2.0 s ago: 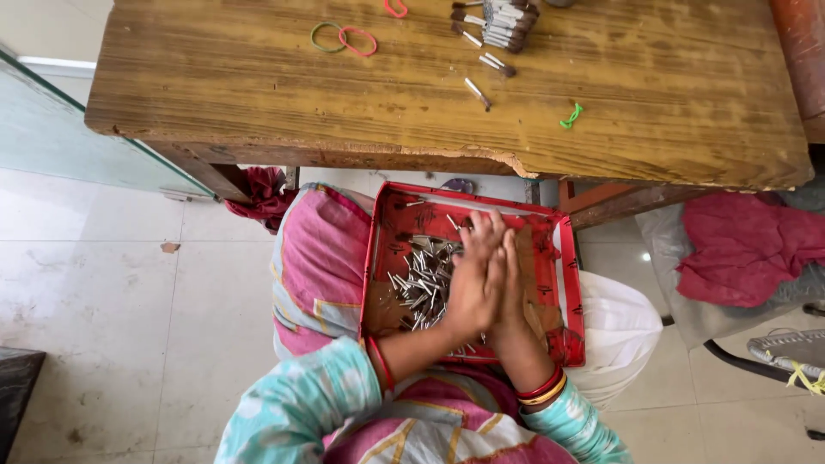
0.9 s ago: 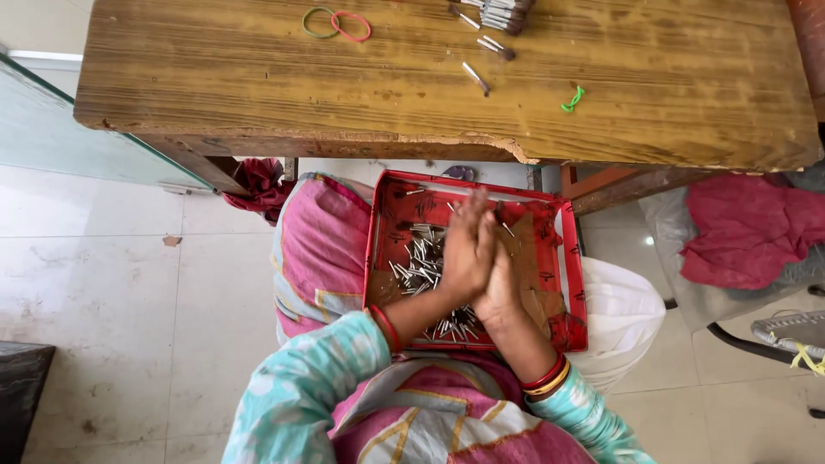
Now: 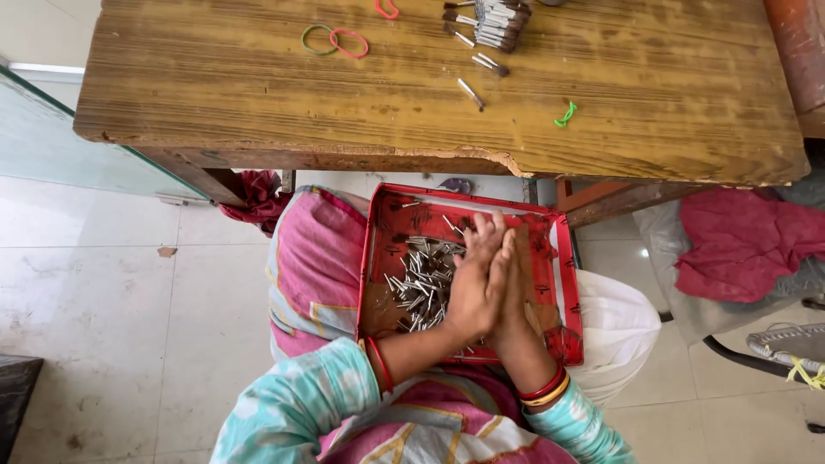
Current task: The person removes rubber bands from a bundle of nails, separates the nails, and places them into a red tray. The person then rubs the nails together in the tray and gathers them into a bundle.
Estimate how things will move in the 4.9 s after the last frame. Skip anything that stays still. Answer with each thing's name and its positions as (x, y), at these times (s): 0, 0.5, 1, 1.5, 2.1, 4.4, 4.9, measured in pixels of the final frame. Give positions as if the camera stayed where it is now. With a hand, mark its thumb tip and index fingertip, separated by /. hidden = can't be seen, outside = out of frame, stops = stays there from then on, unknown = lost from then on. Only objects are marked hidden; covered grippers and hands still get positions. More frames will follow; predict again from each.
first bunch of metal-stemmed brush tips: (491, 276) (493, 282) (484, 284) (477, 267) (513, 277) hidden hidden
second bunch of metal-stemmed brush tips: (499, 23) (499, 23) (499, 23) (499, 23) hidden (496, 2) (492, 3)
left hand: (490, 232)/(482, 202) (488, 235)/(484, 205) (484, 235)/(481, 205) (468, 208)/(477, 205) (464, 221)/(485, 212) unknown
right hand: (508, 233)/(484, 212) (509, 241)/(485, 219) (502, 241)/(479, 218) (507, 251)/(481, 240) (562, 286)/(544, 243) (496, 57)/outside (488, 38)/(497, 6)

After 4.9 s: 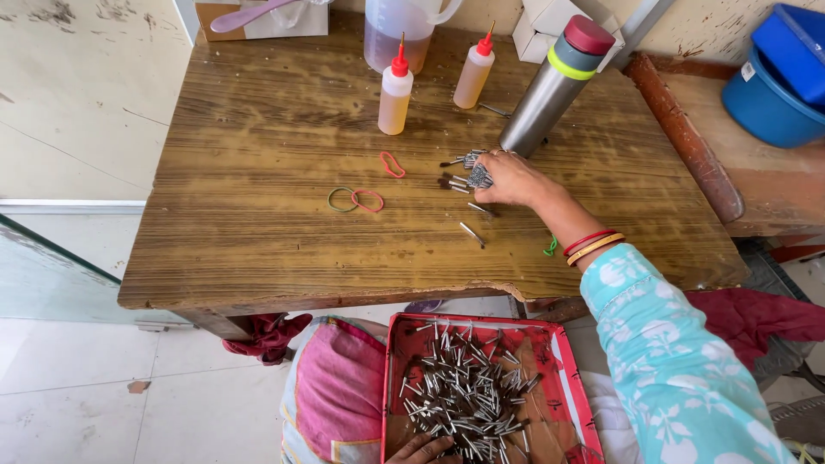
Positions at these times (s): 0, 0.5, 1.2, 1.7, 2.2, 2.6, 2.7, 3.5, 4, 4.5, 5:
second bunch of metal-stemmed brush tips: (481, 175) (514, 182) (489, 366) (524, 398) (532, 391) (531, 401) (544, 409) (544, 420) (545, 406) (527, 403) (522, 398)
right hand: (479, 196)/(481, 172) (498, 196)/(504, 187) (490, 384)/(483, 319) (513, 444)/(539, 355) (565, 371)/(539, 331) (542, 378)/(519, 349) (556, 387)/(538, 349) (549, 366)/(524, 338) (549, 363)/(529, 336) (532, 364)/(509, 339) (533, 365)/(507, 342)

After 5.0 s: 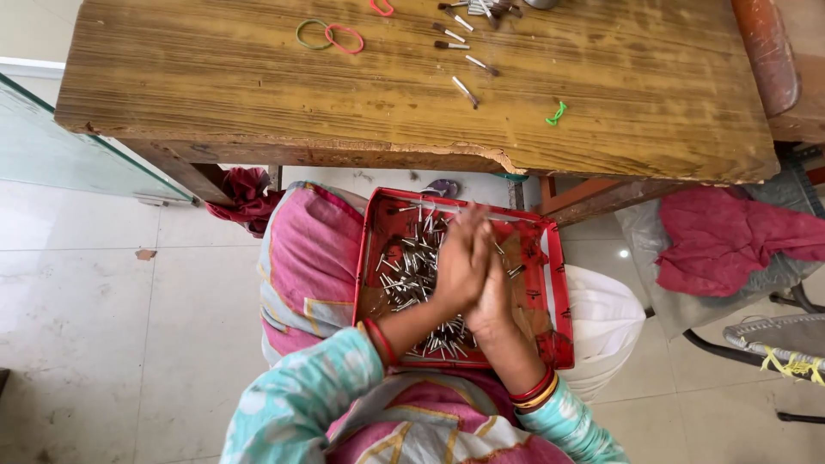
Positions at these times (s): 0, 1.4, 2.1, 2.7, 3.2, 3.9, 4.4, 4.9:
second bunch of metal-stemmed brush tips: (478, 268) (490, 282) (489, 277) (491, 272) (487, 286) (493, 278) (485, 280) (484, 279)
left hand: (487, 238)/(489, 211) (491, 247)/(490, 215) (494, 239)/(491, 209) (498, 242)/(491, 206) (490, 247)/(493, 216) (500, 245)/(498, 215) (482, 236)/(481, 204) (482, 218)/(479, 190)
right hand: (498, 241)/(478, 219) (510, 241)/(489, 214) (510, 243)/(492, 217) (504, 235)/(477, 213) (503, 244)/(481, 221) (518, 236)/(499, 210) (503, 237)/(485, 214) (503, 241)/(483, 216)

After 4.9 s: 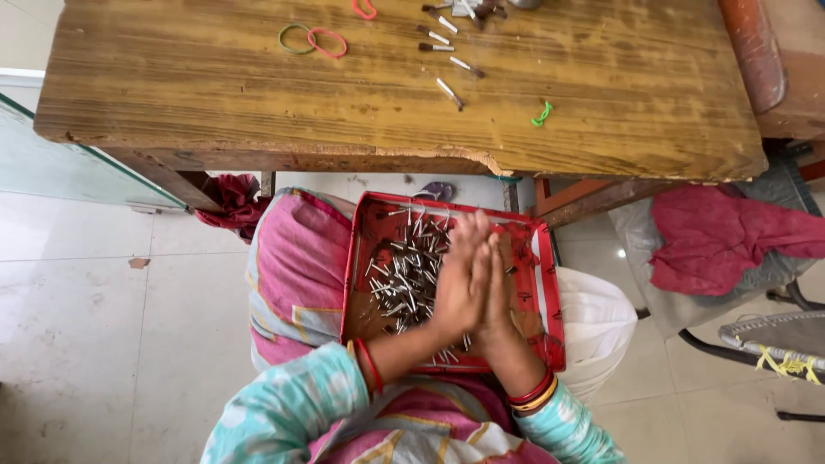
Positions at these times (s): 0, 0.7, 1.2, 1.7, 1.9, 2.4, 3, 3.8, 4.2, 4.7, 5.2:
second bunch of metal-stemmed brush tips: (480, 278) (467, 266) (469, 272) (464, 272) (471, 273) (458, 262) (479, 269) (483, 275) (495, 276) (481, 276) hidden
left hand: (476, 217)/(474, 189) (469, 224)/(468, 195) (472, 227)/(467, 197) (470, 232)/(470, 203) (478, 240)/(482, 208) (438, 206)/(460, 223) (485, 271)/(490, 237) (461, 255)/(464, 249) (437, 239)/(440, 245) (404, 260)/(401, 228) (385, 245)/(399, 219)
right hand: (498, 240)/(478, 214) (488, 237)/(464, 217) (489, 238)/(463, 220) (483, 243)/(462, 221) (489, 243)/(469, 221) (482, 261)/(466, 250) (469, 279)/(466, 257) (470, 280)/(469, 260) (485, 281)/(488, 246) (537, 352)/(522, 322) (484, 386)/(484, 370)

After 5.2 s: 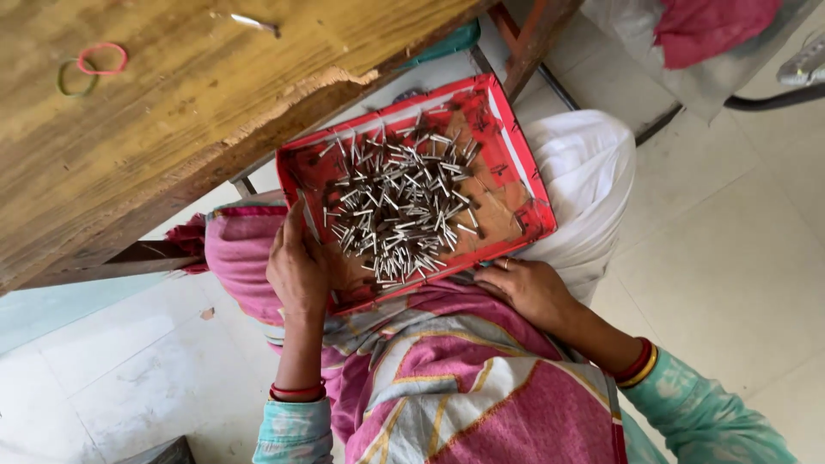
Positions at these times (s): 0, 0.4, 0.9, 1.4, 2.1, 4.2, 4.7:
red cardboard tray: (415, 193) (411, 193) (363, 225) stops
left hand: (304, 229)/(296, 196) (307, 238)/(297, 206) (341, 243)/(324, 233) (392, 254)/(387, 245) outside unknown
right hand: (487, 290)/(479, 276) (490, 260)/(482, 251) (384, 182)/(370, 162) outside outside unknown

